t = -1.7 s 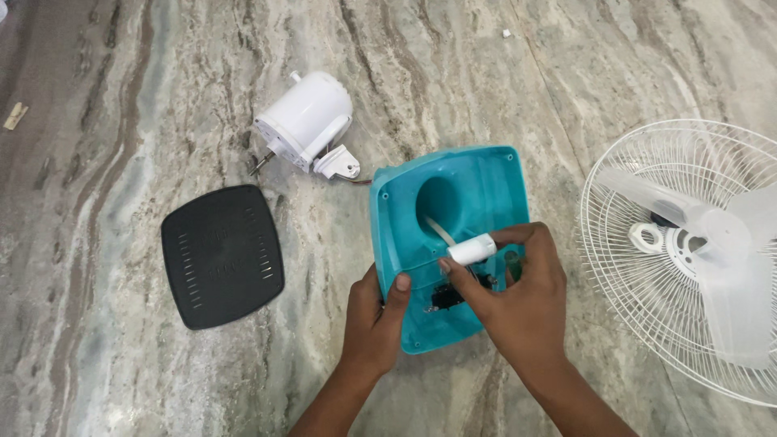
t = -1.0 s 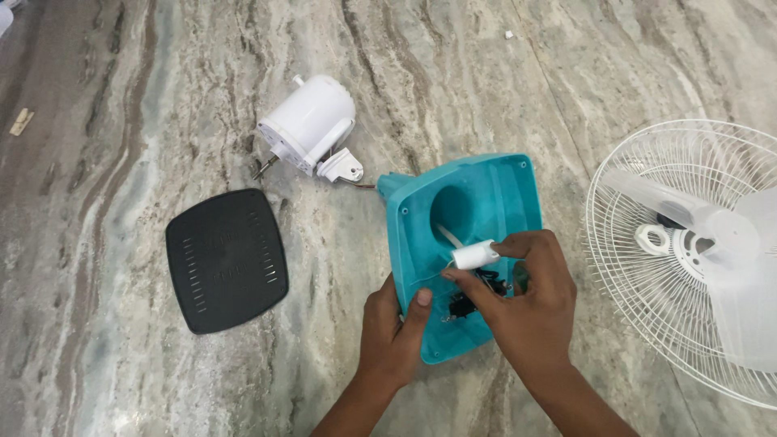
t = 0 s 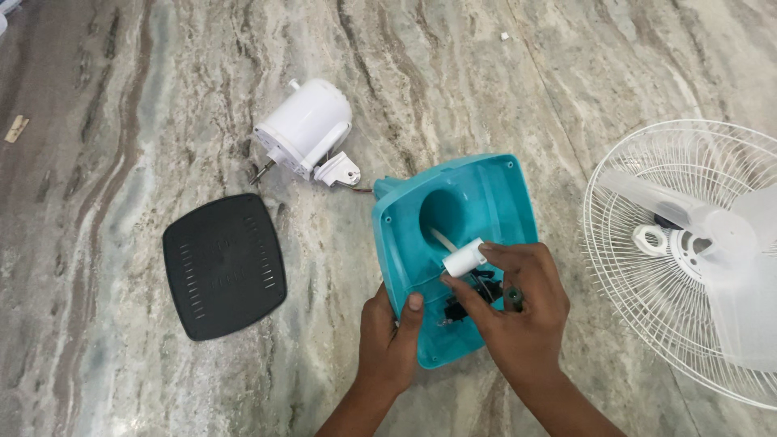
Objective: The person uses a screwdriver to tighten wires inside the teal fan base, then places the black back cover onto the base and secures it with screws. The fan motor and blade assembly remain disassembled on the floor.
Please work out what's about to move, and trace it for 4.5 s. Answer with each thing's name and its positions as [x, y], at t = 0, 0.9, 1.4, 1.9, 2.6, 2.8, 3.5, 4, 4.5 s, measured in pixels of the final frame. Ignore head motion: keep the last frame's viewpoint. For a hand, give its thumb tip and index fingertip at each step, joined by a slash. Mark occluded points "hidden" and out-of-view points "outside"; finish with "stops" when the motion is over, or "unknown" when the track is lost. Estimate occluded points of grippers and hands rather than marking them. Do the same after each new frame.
teal fan base: [458, 259] [459, 262] [437, 244] [423, 266] [414, 257] stops
black vented cover: [225, 266] [225, 266] [225, 266] [225, 266] [237, 246] [238, 248] [238, 278] [405, 316] [392, 334]
green screwdriver: [514, 295] [508, 283] [574, 252] [534, 282] [493, 288] [492, 289] [546, 296] [557, 371] [520, 352]
white cylindrical capacitor: [464, 257] [459, 252] [419, 255] [419, 255] [419, 255] [419, 255] [419, 255] [419, 255] hidden
left hand: [417, 290]/[426, 293] [418, 291]/[425, 288] [379, 269]/[399, 260] [281, 248]/[268, 225] [284, 281]/[178, 257] [286, 285]/[174, 250] [214, 313]/[207, 300] [322, 358]/[330, 350] [317, 353]/[288, 337]
right hand: [449, 280]/[487, 258] [449, 279]/[482, 244] [529, 235]/[542, 218] [510, 268]/[498, 268] [471, 274]/[464, 286] [472, 274]/[464, 280] [525, 284]/[517, 259] [564, 303]/[497, 319] [484, 375]/[477, 345]

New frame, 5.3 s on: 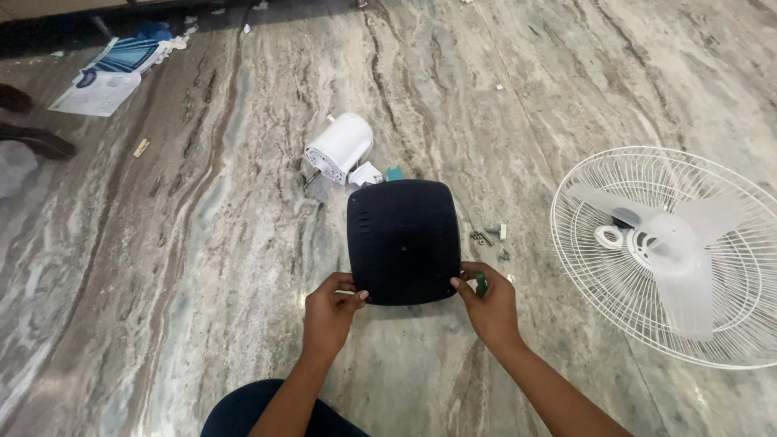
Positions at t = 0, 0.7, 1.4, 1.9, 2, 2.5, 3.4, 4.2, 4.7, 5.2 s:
teal fan base: [403, 237] [403, 237] [403, 237] [403, 237] [403, 237] [403, 237] hidden hidden hidden [348, 207]
black vented cover: [404, 243] [402, 246] [404, 247] [405, 244] [405, 244] [404, 242] [401, 218] [402, 219] [400, 242] [397, 264]
green screwdriver: [481, 285] [482, 289] [480, 292] [478, 289] [477, 289] [478, 289] [497, 265] [501, 263] [496, 275] [485, 276]
left hand: [365, 294]/[358, 282] [361, 290]/[358, 286] [362, 290]/[359, 287] [365, 285]/[360, 284] [365, 285]/[359, 283] [366, 284]/[356, 272] [357, 256]/[363, 252] [362, 263]/[360, 254] [355, 255]/[355, 247] [350, 251]/[354, 238]
right hand: [454, 281]/[460, 267] [459, 280]/[457, 268] [458, 283]/[459, 276] [459, 281]/[458, 271] [459, 280]/[458, 270] [458, 281]/[458, 260] [468, 252]/[462, 252] [469, 253]/[462, 257] [464, 267]/[462, 269] [453, 274]/[454, 262]

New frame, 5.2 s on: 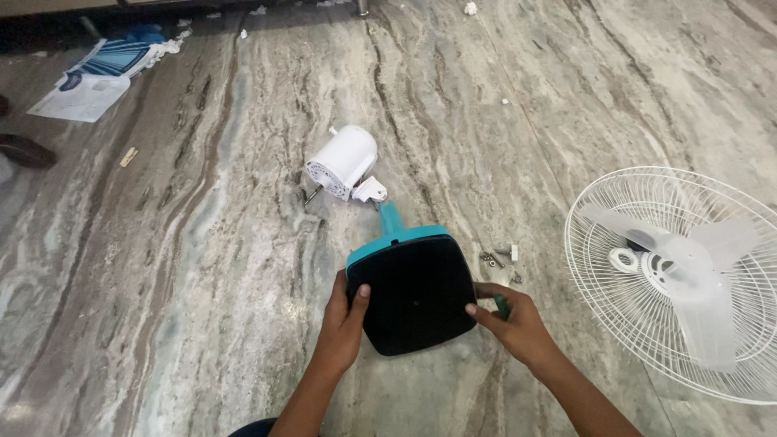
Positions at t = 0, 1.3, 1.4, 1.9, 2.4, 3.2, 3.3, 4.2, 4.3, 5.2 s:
teal fan base: [403, 273] [398, 276] [396, 278] [385, 291] [369, 278] [376, 247] stops
black vented cover: [412, 295] [398, 294] [396, 297] [382, 296] [364, 280] [370, 248] stops
green screwdriver: [501, 307] [472, 251] [473, 249] [424, 215] [377, 190] hidden hidden hidden hidden hidden
left hand: [364, 284]/[365, 268] [353, 270]/[356, 261] [347, 269]/[355, 264] [316, 262]/[337, 255] [292, 256]/[324, 250] [302, 251]/[334, 252] [301, 252]/[335, 250] [295, 252]/[330, 252] stops
right hand: [469, 306]/[467, 291] [444, 240]/[445, 234] [440, 238]/[442, 233] [392, 201]/[400, 225] [345, 183]/[369, 211] [373, 148]/[384, 184] stops

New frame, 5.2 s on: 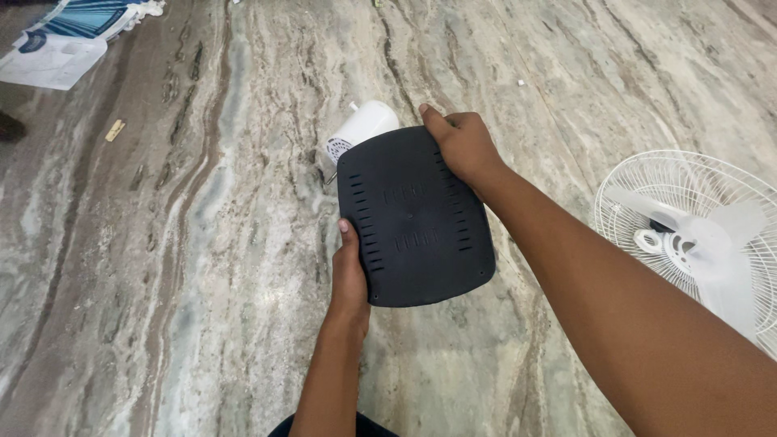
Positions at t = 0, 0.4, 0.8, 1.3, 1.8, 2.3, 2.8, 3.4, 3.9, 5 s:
teal fan base: [415, 217] [425, 222] [425, 217] [423, 205] [442, 220] [437, 218] [439, 218] [438, 214] [440, 205] [453, 196]
black vented cover: [415, 217] [425, 222] [425, 217] [410, 211] [442, 221] [437, 219] [439, 219] [438, 214] [440, 206] [453, 197]
green screwdriver: hidden hidden [599, 275] hidden hidden hidden hidden hidden [568, 250] [577, 260]
small metal screw: hidden hidden hidden hidden hidden [550, 256] [548, 251] [541, 247] [536, 243] [534, 237]
left hand: [342, 219]/[370, 225] [356, 218]/[385, 230] [364, 218]/[390, 226] [362, 215]/[378, 211] [386, 211]/[399, 246] [380, 207]/[400, 241] [381, 208]/[402, 239] [382, 205]/[402, 226] [383, 204]/[401, 218] [397, 211]/[411, 212]
right hand: [422, 108]/[427, 147] [494, 131]/[478, 151] [575, 272]/[571, 264] [551, 274]/[561, 269] [554, 262]/[556, 251] [550, 262]/[554, 257] [550, 257]/[556, 256] [547, 265]/[554, 264] [540, 250]/[543, 243] [535, 247]/[538, 232]

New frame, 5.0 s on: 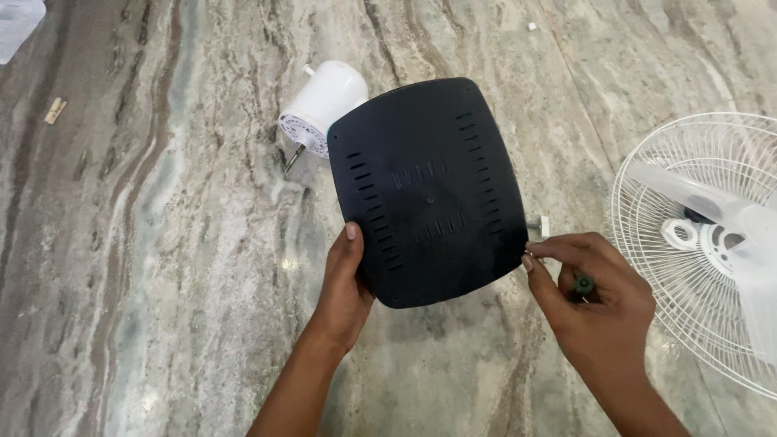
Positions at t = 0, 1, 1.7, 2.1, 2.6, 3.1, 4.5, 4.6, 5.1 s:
teal fan base: [427, 193] [439, 177] [455, 188] [458, 192] [459, 195] [457, 194] [427, 177] stops
black vented cover: [427, 194] [440, 177] [462, 188] [466, 192] [469, 195] [466, 194] [429, 178] stops
green screwdriver: [584, 288] [534, 310] [500, 325] [490, 330] [483, 334] [487, 330] [540, 272] [501, 304] [459, 320]
small metal screw: [528, 252] [478, 282] [449, 308] [449, 305] hidden hidden [413, 285] stops
left hand: [348, 222]/[380, 210] [408, 242]/[386, 207] [438, 256]/[414, 219] [440, 257]/[422, 224] [445, 259]/[421, 224] [440, 258]/[422, 226] [398, 246]/[385, 203] [399, 244]/[385, 204] [397, 244]/[384, 209]
right hand: [529, 266]/[534, 247] [481, 297]/[483, 279] [454, 314]/[454, 303] [453, 314]/[455, 301] [456, 316]/[457, 304] [454, 318]/[456, 305] [538, 280]/[534, 261] [494, 318]/[498, 294] [456, 336]/[462, 317]

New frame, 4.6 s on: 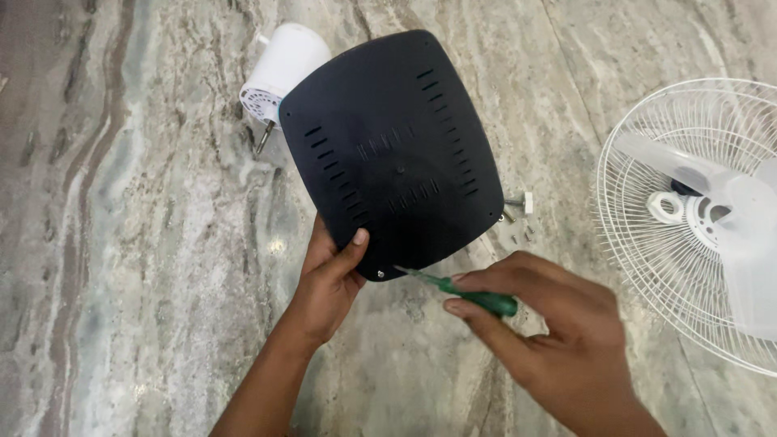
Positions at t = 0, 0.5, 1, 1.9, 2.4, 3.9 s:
teal fan base: [391, 155] [390, 159] [379, 157] [371, 178] [394, 189] [368, 130]
black vented cover: [393, 158] [391, 161] [380, 158] [386, 176] [410, 186] [374, 127]
green screwdriver: [467, 294] [425, 311] [432, 308] outside [566, 225] [426, 278]
small metal screw: [380, 274] [380, 276] [374, 272] [369, 280] [405, 287] [368, 245]
white fan motor: [283, 72] [283, 72] [283, 72] [215, 65] [261, 117] [239, 89]
left hand: [364, 230]/[351, 186] [361, 230]/[350, 192] [357, 229]/[339, 190] [355, 236]/[340, 196] [383, 239]/[371, 205] [341, 194]/[342, 162]
right hand: [461, 309]/[465, 282] [421, 328]/[427, 308] [427, 323]/[428, 303] outside [554, 246]/[544, 206] [405, 290]/[407, 266]

